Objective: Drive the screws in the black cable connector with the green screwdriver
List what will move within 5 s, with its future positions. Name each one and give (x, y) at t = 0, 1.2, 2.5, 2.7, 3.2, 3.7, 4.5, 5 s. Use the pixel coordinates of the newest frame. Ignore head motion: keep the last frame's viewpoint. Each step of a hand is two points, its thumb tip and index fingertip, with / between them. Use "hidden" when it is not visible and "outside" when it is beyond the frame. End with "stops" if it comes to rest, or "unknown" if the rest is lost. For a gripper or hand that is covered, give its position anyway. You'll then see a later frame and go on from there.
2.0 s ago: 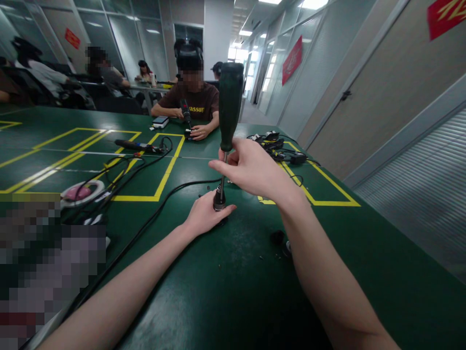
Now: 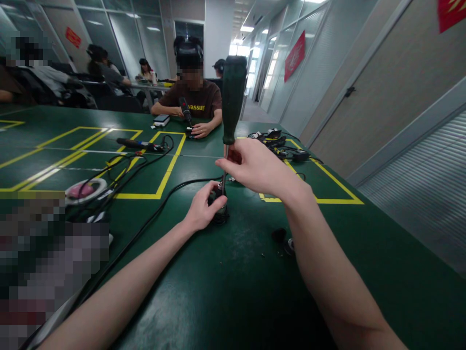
left hand: (228, 193)/(223, 194) (235, 155)/(229, 145) (242, 158)/(220, 155) (239, 158)/(228, 142) (235, 131)/(244, 134) (246, 142)/(236, 140) (245, 137)/(236, 134) (246, 132)/(239, 135)
right hand: (217, 162)/(232, 169) (215, 210)/(210, 197) (225, 196)/(220, 173) (218, 193)/(217, 168) (219, 182)/(218, 183) (211, 208)/(210, 193) stops

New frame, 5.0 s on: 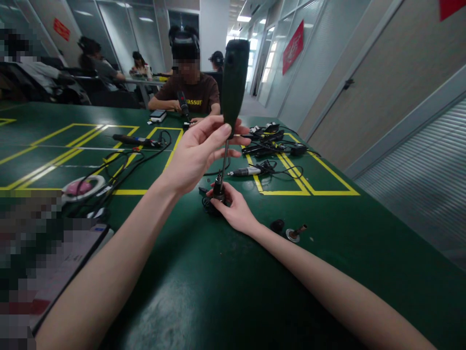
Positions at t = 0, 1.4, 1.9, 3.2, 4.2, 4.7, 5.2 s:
green-handled screwdriver: (230, 115) (222, 113) (224, 113) (230, 113) (219, 114) (224, 114) (224, 114)
left hand: (242, 122)/(236, 126) (238, 129)/(225, 115) (231, 120)/(235, 120) (236, 121)/(235, 126) (231, 121)/(225, 122) (234, 130)/(224, 129) (226, 117)/(237, 121)

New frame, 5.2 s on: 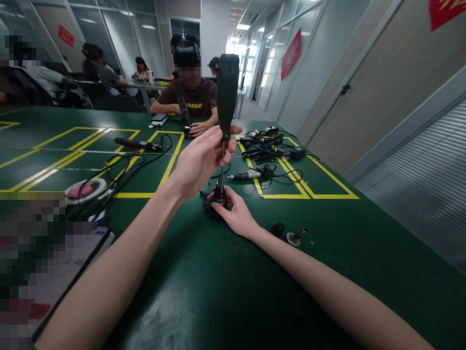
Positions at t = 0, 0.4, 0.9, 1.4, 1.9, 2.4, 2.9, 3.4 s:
left hand: (227, 123)/(237, 126) (236, 144)/(227, 130) (229, 128)/(231, 134) (227, 119)/(243, 128) (240, 135)/(228, 125) (237, 129)/(236, 136) (232, 125)/(240, 126) (228, 125)/(238, 131)

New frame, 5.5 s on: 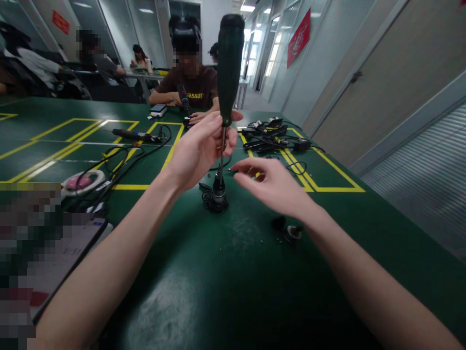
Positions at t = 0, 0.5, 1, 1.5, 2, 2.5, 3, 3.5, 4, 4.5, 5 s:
left hand: (228, 109)/(238, 117) (244, 129)/(225, 113) (234, 116)/(232, 114) (224, 104)/(235, 111) (224, 102)/(239, 109) (230, 114)/(233, 111) (229, 114)/(232, 111) (227, 110)/(232, 109) (232, 114)/(232, 111) (233, 114)/(231, 115) (239, 119)/(231, 120)
right hand: (235, 174)/(233, 173) (217, 199)/(214, 192) (216, 199)/(215, 194) stops

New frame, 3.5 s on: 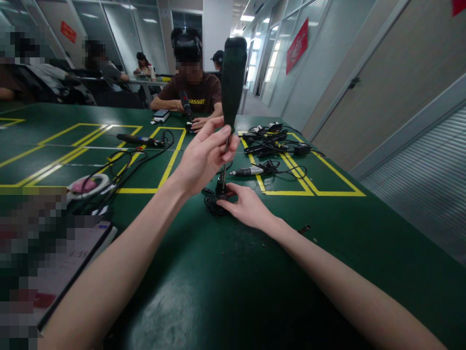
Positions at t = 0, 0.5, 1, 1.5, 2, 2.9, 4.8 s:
left hand: (230, 118)/(235, 117) (236, 123)/(235, 120) (237, 123)/(234, 124) (242, 127)/(234, 128) (240, 132)/(220, 116) (200, 187)/(198, 174) unknown
right hand: (216, 202)/(219, 198) (216, 202)/(218, 198) (216, 202)/(218, 198) (217, 202)/(221, 199) (224, 132)/(233, 118) (214, 170)/(217, 171) (224, 172)/(219, 165)

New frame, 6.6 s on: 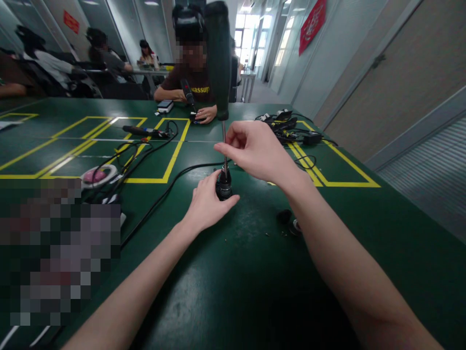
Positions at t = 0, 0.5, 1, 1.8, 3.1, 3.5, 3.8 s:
green-handled screwdriver: (222, 95) (233, 96) (254, 101) (238, 93) (226, 96) (252, 90) (254, 90)
left hand: (234, 198)/(224, 176) (236, 181)/(230, 186) (234, 180)/(226, 191) (221, 169)/(225, 157) (231, 203)/(238, 179) (244, 182)/(233, 190) (242, 180)/(231, 189)
right hand: (213, 147)/(228, 152) (225, 144)/(222, 155) (231, 147)/(231, 147) (224, 148)/(221, 147) (217, 84)/outside (226, 76)/(251, 11) (245, 79)/(272, 11)

